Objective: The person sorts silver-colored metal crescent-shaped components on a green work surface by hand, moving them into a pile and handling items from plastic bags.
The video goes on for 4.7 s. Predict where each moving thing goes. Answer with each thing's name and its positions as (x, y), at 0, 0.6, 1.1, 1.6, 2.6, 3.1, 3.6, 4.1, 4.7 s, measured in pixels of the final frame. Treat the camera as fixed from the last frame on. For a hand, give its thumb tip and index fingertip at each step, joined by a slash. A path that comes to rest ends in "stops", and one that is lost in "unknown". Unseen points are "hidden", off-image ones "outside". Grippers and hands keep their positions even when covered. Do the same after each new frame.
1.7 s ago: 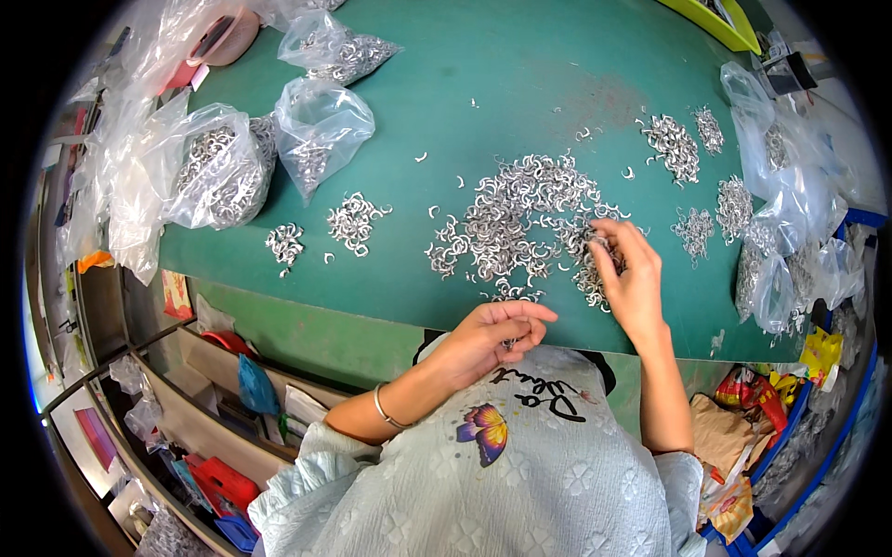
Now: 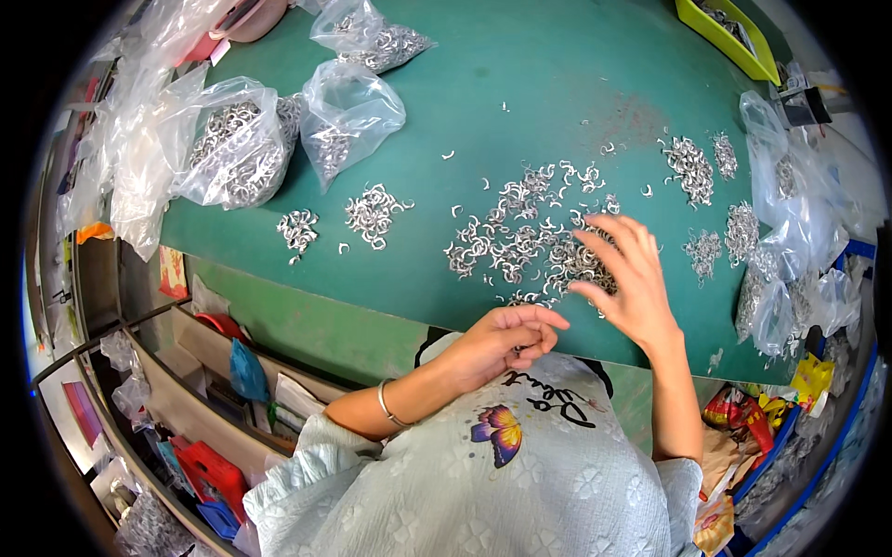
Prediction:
large pile of silver crescent pieces: (544, 240) (547, 244) (543, 239) (578, 250) (556, 231) (551, 230) (543, 229) stops
left hand: (541, 338)/(564, 328) (539, 335)/(562, 329) (504, 238)/(505, 224) (479, 225)/(485, 230) (459, 279)/(464, 274) (487, 302)/(485, 296) (511, 321)/(508, 305) (509, 313)/(501, 291) (527, 322)/(527, 297)
right hand: (589, 272)/(589, 248) (600, 251)/(605, 243) (563, 236)/(564, 222) (642, 290)/(669, 265) (535, 297)/(527, 281) (560, 265)/(600, 223) (544, 253)/(556, 225) (592, 266)/(589, 248) (603, 259)/(606, 243)

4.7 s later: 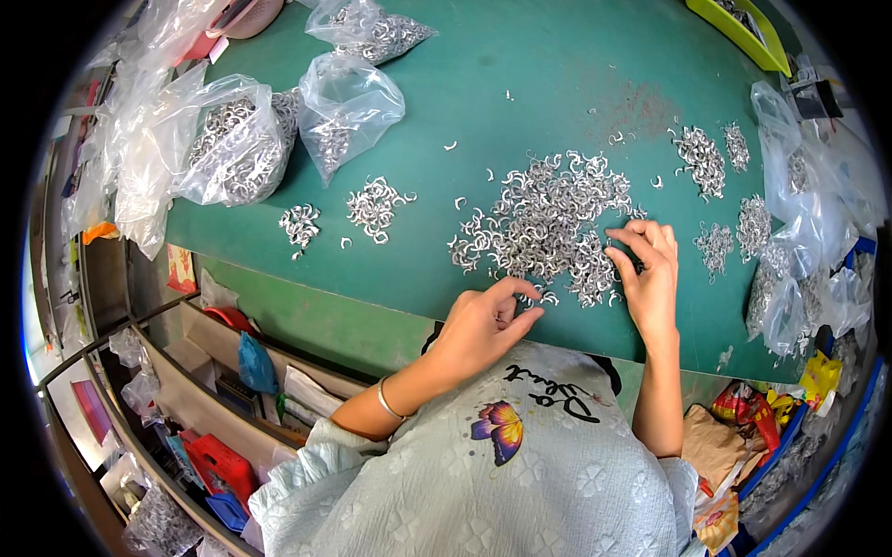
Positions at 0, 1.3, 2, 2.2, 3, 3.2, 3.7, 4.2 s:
left hand: (533, 317)/(534, 291) (556, 330)/(567, 340) (545, 309)/(568, 320) (545, 307)/(572, 318) (552, 337)/(569, 346) (555, 338)/(572, 350) (554, 337)/(567, 350) (539, 312)/(559, 323)
right hand: (611, 253)/(615, 236) (581, 297)/(587, 285) (585, 298)/(591, 294) (593, 298)/(600, 296) (560, 287)/(567, 274) (548, 292)/(559, 280) (542, 293)/(550, 286) (563, 294)/(570, 286)

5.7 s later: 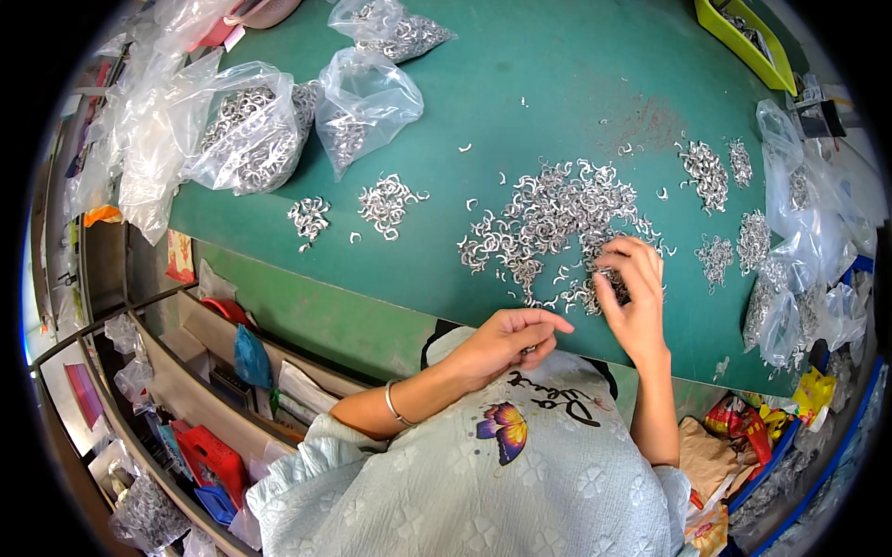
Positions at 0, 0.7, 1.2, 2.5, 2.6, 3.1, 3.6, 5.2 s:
right hand: (593, 283)/(601, 265) (582, 263)/(589, 246) (621, 296)/(619, 268) (597, 296)/(610, 263) (587, 293)/(602, 254) (570, 294)/(566, 273) (572, 303)/(569, 277) (611, 266)/(614, 251)

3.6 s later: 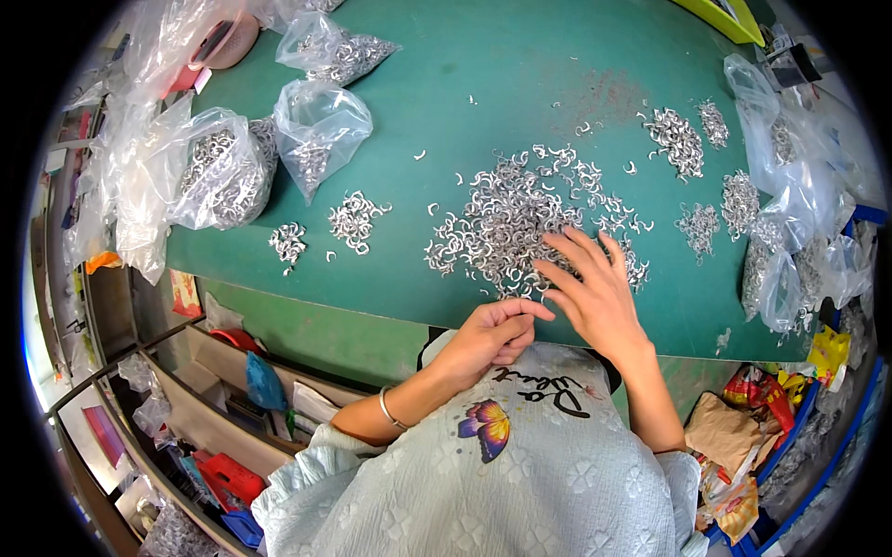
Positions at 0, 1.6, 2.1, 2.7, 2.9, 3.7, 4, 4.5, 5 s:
left hand: (531, 317)/(550, 318) (534, 320)/(555, 327) (534, 318)/(554, 323) (532, 318)/(553, 321) (534, 312)/(553, 316) (527, 343)/(555, 325) (538, 325)/(560, 323) stops
right hand: (551, 292)/(543, 267) (585, 250)/(585, 234) (576, 243)/(574, 232) (580, 239)/(585, 232) (578, 257)/(583, 251) (563, 262)/(562, 252) (584, 261)/(587, 242) (595, 244)/(601, 238) (583, 247)/(585, 223)

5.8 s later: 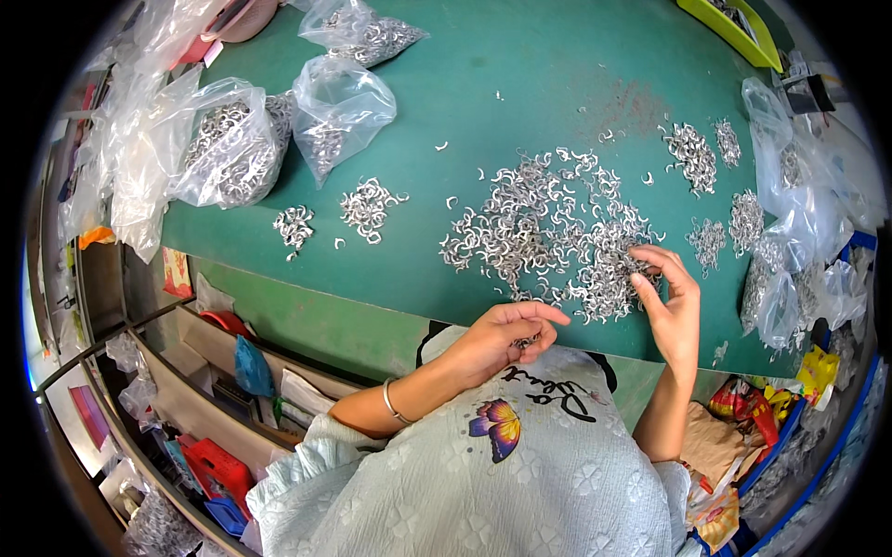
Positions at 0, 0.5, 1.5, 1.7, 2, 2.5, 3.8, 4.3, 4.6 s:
large pile of silver crescent pieces: (548, 237) (539, 233) (535, 228) (531, 228) (533, 230) (545, 241) (573, 247) (570, 245) (580, 237)
left hand: (541, 329)/(566, 323) (540, 333)/(566, 322) (546, 302)/(569, 303) (543, 303)/(567, 307) (548, 309)/(572, 315) (548, 308)/(571, 319) (558, 344)/(578, 358) (557, 346)/(576, 358) (553, 350)/(570, 364)
right hand: (636, 274)/(638, 254) (601, 247)/(606, 238) (564, 199)/(571, 159) (551, 237)/(549, 194) (537, 248)/(531, 196) (575, 297)/(572, 266) (622, 279)/(655, 242) (586, 267)/(613, 232) (540, 279)/(548, 239)

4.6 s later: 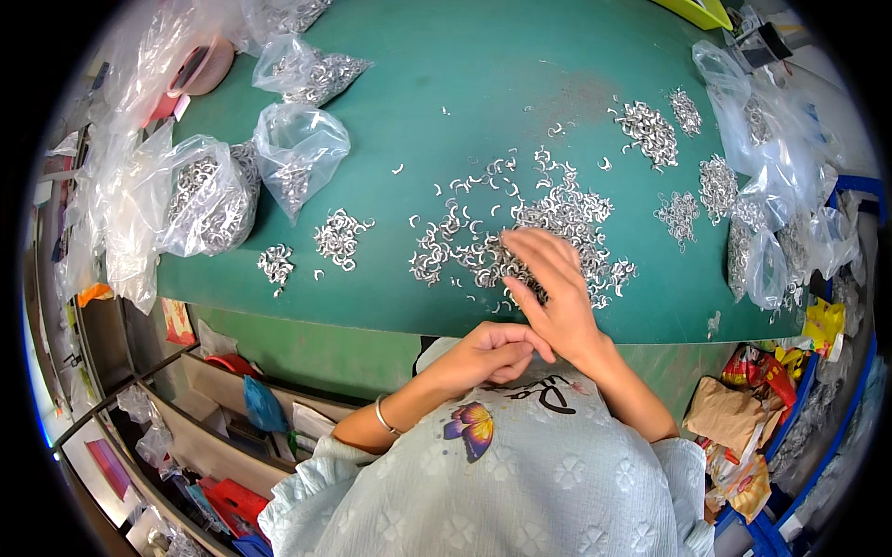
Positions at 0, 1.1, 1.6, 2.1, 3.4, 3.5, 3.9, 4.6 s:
large pile of silver crescent pieces: (544, 234) (542, 243) (542, 243) (531, 242) (532, 245) (532, 245) (523, 242) (532, 243)
handful of small metal pieces: hidden hidden (523, 334) hidden (507, 348) (508, 349) hidden hidden
left hand: (533, 348)/(553, 359) (535, 335)/(559, 335) (528, 310)/(551, 303) (526, 327)/(544, 317) (526, 323)/(549, 323) (527, 325)/(550, 323) (546, 351)/(563, 355) (543, 347)/(563, 350)
right hand: (510, 281)/(510, 241) (609, 244)/(613, 238) (571, 304)/(568, 293) (537, 289)/(560, 238) (587, 259)/(590, 243) (577, 266)/(580, 245) (526, 310)/(505, 250) (576, 233)/(579, 213)

